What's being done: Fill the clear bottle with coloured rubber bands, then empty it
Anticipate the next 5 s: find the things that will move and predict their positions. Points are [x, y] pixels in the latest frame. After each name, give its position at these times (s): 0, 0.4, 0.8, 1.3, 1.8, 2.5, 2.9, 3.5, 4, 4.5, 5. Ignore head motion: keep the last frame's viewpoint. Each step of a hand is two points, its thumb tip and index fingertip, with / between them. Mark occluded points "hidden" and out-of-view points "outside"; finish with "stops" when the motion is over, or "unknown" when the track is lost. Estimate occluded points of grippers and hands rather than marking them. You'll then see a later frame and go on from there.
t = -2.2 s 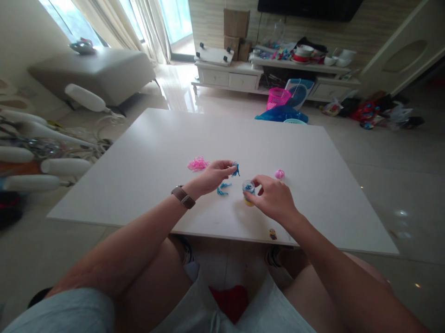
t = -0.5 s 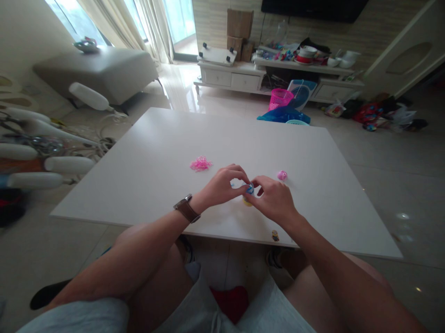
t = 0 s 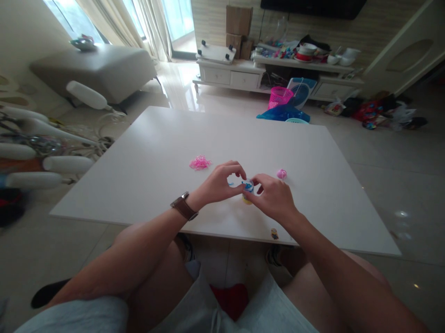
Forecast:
bunch of blue rubber bands: [223, 191] [223, 191] [223, 191] [223, 191] [226, 190] [229, 182] [243, 185] [244, 189] [245, 191] [247, 188] hidden
left hand: [244, 185]/[246, 182] [247, 192]/[248, 192] [251, 199]/[247, 198] [228, 174]/[227, 174] [225, 195]/[223, 191] [229, 184]/[228, 182] [244, 183]/[242, 181] [243, 188]/[249, 189] [243, 196]/[247, 196] [246, 194]/[248, 196] [241, 173]/[238, 176]

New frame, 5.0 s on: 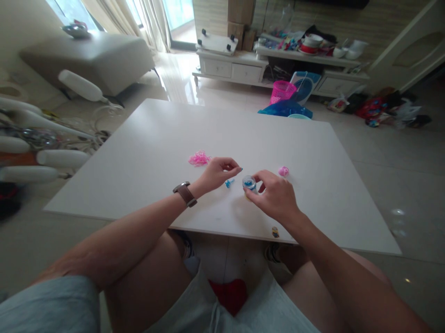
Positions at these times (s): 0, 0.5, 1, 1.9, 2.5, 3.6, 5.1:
bunch of blue rubber bands: [229, 183] [229, 182] [229, 182] [238, 177] [247, 189] hidden hidden
left hand: [242, 170]/[239, 173] [249, 182]/[248, 184] [227, 184]/[231, 176] [238, 176]/[238, 177] [244, 188]/[247, 191] [236, 184]/[240, 183] [253, 185]/[257, 188]

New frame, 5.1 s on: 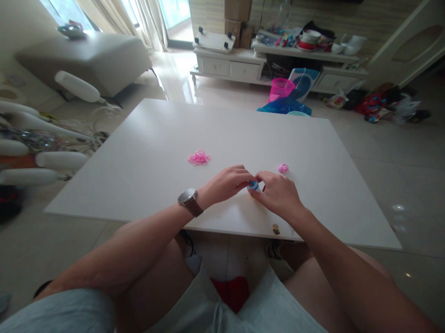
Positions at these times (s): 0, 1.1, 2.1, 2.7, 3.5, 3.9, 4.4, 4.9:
small clear bottle: [253, 188] [249, 179] [246, 187] [246, 187] [245, 186] [242, 187] stops
bunch of pink rubber bands: hidden hidden [202, 158] [202, 157] [227, 170] [241, 182] [241, 186] [243, 185]
left hand: [253, 183]/[257, 186] [248, 188]/[251, 177] [204, 162]/[203, 159] [206, 156]/[204, 157] [228, 170]/[228, 174] [238, 179]/[241, 185] [237, 182]/[239, 189] [239, 182]/[241, 189]
right hand: [254, 186]/[256, 185] [248, 182]/[252, 177] [246, 187]/[249, 183] [246, 188]/[250, 184] [245, 187]/[248, 184] [241, 187]/[245, 184] stops

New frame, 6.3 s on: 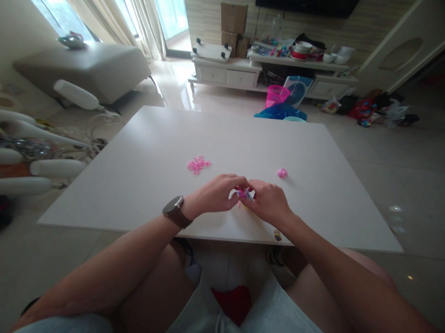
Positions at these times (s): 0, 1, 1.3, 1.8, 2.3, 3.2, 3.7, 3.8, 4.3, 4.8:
small clear bottle: [243, 196] [243, 196] [242, 196] [245, 195] [244, 192] [253, 185] [255, 189] [254, 188] [254, 187] [250, 189]
left hand: [237, 195]/[248, 193] [240, 189]/[244, 191] [239, 190]/[244, 193] [244, 197]/[246, 195] [247, 193]/[248, 192] [239, 202]/[239, 205] [243, 202]/[249, 199] unknown
right hand: [242, 194]/[247, 193] [243, 193]/[247, 194] [242, 194]/[247, 194] [243, 194]/[247, 194] [245, 192]/[250, 191] [252, 184]/[256, 181] [253, 185]/[259, 184] [254, 185]/[258, 183] [254, 186]/[259, 184] [249, 188]/[254, 186]

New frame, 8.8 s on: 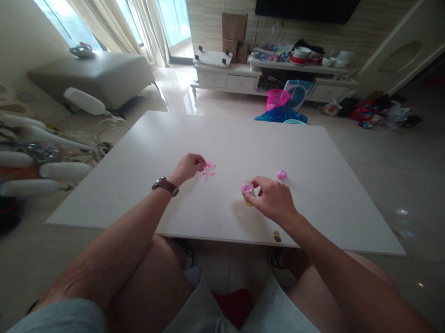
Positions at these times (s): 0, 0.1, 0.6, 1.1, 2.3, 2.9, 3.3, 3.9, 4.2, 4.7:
small clear bottle: [248, 193] [248, 193] [244, 193] [241, 196] [241, 198] [242, 196] [241, 197] [242, 199] [238, 202] [241, 197]
bunch of pink rubber bands: [204, 166] [207, 166] [231, 182] [237, 191] [240, 193] [241, 191] stops
left hand: [205, 166]/[205, 167] [207, 167]/[207, 168] [229, 183]/[230, 186] [236, 189]/[237, 198] [240, 190]/[242, 197] [240, 189]/[248, 192] [240, 189]/[246, 194] [240, 202]/[246, 194] [239, 198]/[246, 191] [241, 193]/[246, 192]

